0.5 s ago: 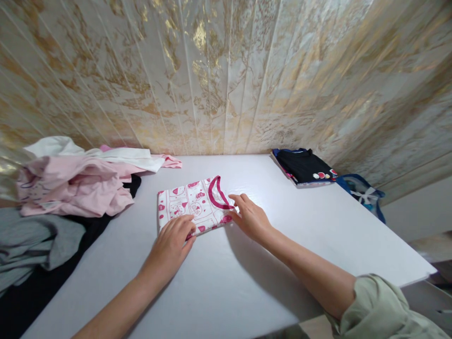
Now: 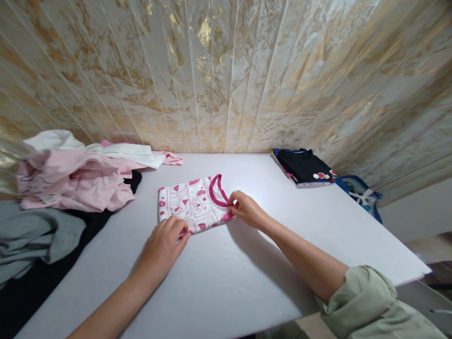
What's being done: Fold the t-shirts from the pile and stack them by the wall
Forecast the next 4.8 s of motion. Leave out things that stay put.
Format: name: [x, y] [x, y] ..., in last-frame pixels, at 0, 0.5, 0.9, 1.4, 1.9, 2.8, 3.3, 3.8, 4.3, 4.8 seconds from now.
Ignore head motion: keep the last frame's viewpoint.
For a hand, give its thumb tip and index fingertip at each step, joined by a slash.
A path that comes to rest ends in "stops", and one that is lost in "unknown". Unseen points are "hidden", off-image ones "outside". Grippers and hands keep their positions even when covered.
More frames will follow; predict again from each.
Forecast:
white t-shirt with magenta print and collar: [195, 205] [190, 208] [212, 228] [208, 228] [208, 230] [208, 233] [210, 228] [209, 231] [217, 230] [215, 240]
left hand: [188, 232]/[187, 234] [182, 240]/[181, 239] [195, 237]/[199, 235] [182, 215]/[184, 212] [181, 216]/[184, 212] [183, 217]/[184, 204] [221, 258]/[217, 227] [212, 310]/[222, 269] [194, 277]/[201, 260] [187, 223]/[189, 211]
right hand: [232, 206]/[229, 206] [222, 212]/[216, 199] [214, 221]/[208, 207] [201, 186]/[195, 174] [203, 186]/[199, 187] [218, 210]/[214, 195] [222, 201]/[218, 187] [230, 203]/[223, 193] [247, 204]/[247, 199] [241, 206]/[241, 205]

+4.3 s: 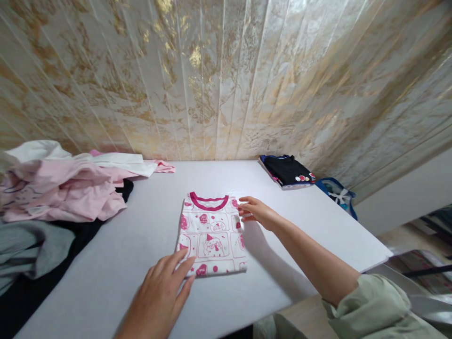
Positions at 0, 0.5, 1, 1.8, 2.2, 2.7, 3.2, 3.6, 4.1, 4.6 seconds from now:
white t-shirt with magenta print and collar: [211, 233] [209, 243] [208, 242] [250, 218] [250, 216] [237, 212] [235, 213] [241, 209] [252, 201] [294, 169]
left hand: [190, 279]/[196, 262] [182, 228]/[183, 216] [182, 228]/[183, 218] [190, 228]/[192, 220] [234, 231]/[239, 220] [229, 228]/[236, 225] [221, 223]/[229, 222] [221, 223]/[229, 223] [222, 224]/[228, 223] [226, 223]/[230, 221]
right hand: [238, 206]/[238, 202] [233, 209]/[232, 208] [229, 220]/[232, 220] [263, 201]/[269, 203] [263, 203]/[264, 201] [238, 214]/[236, 213] [234, 220]/[231, 219] [242, 221]/[239, 216] [256, 213]/[251, 209] [299, 165]/[299, 165]

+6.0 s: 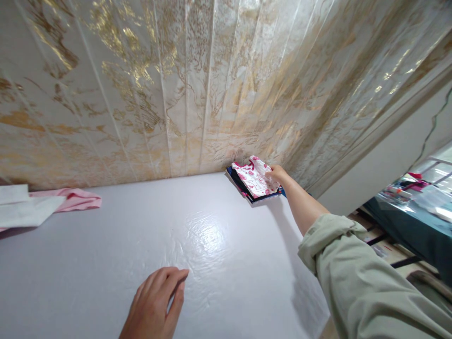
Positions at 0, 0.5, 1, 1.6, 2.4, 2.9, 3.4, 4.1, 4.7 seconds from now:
right hand: [267, 176]/[266, 174] [273, 178]/[272, 176] [276, 183]/[275, 183] [266, 172]/[265, 166] [239, 177]/[242, 173] [236, 172]/[243, 169] [242, 169]/[243, 171] [254, 179]/[260, 176] [216, 215]/[215, 203]

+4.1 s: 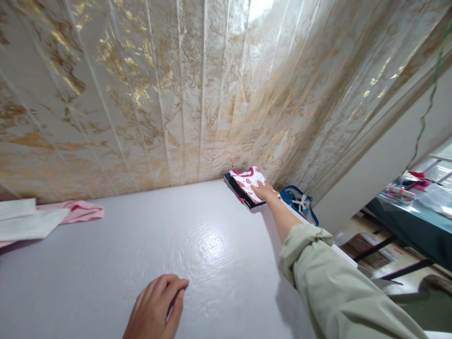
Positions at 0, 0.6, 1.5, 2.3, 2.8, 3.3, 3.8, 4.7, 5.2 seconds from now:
light pink t-shirt with bunny print: hidden hidden hidden outside [39, 257] [151, 283] [151, 284] [139, 302] [149, 296]
left hand: [180, 296]/[186, 284] [176, 305]/[186, 297] unknown
right hand: [250, 185]/[257, 181] [213, 222]/[212, 211] [205, 235]/[202, 224] [182, 323]/[174, 303] [172, 193]/[179, 179] [218, 254]/[215, 240] [195, 286]/[192, 258] [203, 243]/[199, 229] [206, 225]/[207, 229]

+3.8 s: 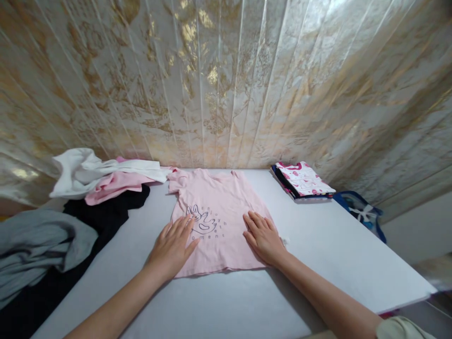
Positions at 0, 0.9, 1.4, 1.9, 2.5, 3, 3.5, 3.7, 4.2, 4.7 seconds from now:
light pink t-shirt with bunny print: [219, 220] [211, 229] [216, 229] [215, 228] [215, 228] [216, 228] [219, 230] [221, 234] [215, 236] [215, 235]
left hand: [196, 240]/[194, 221] [182, 218]/[177, 205] [220, 199]/[217, 192] [218, 208]/[216, 197] [217, 208]/[216, 196] [218, 208]/[216, 197] [200, 197]/[191, 188] [207, 202]/[198, 192] [180, 191]/[175, 184] [193, 188]/[194, 180]
right hand: [245, 232]/[244, 216] [252, 209]/[249, 199] [255, 197]/[256, 201] [247, 184]/[240, 193] [253, 186]/[254, 178] [232, 195]/[236, 187] [255, 191]/[262, 186] [239, 190]/[240, 186] [226, 194]/[232, 186] [234, 195]/[239, 188]

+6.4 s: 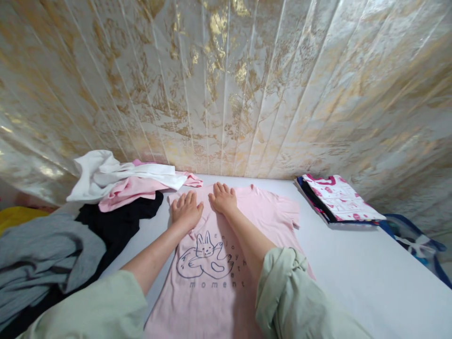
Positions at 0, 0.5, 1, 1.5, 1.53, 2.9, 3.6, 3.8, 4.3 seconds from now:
light pink t-shirt with bunny print: [230, 252] [232, 252] [239, 254] [240, 256] [240, 255] [235, 257] stops
left hand: [201, 201]/[196, 192] [197, 199]/[194, 189] [199, 200]/[194, 190] [201, 199]/[194, 188] [201, 199]/[194, 188] [184, 234]/[185, 232] [179, 223]/[177, 226] [179, 228]/[180, 222] [180, 225]/[183, 226]
right hand: [212, 192]/[215, 183] [202, 217]/[205, 201] [170, 310]/[168, 267] outside outside [199, 226]/[198, 214] [196, 230]/[196, 213] stops

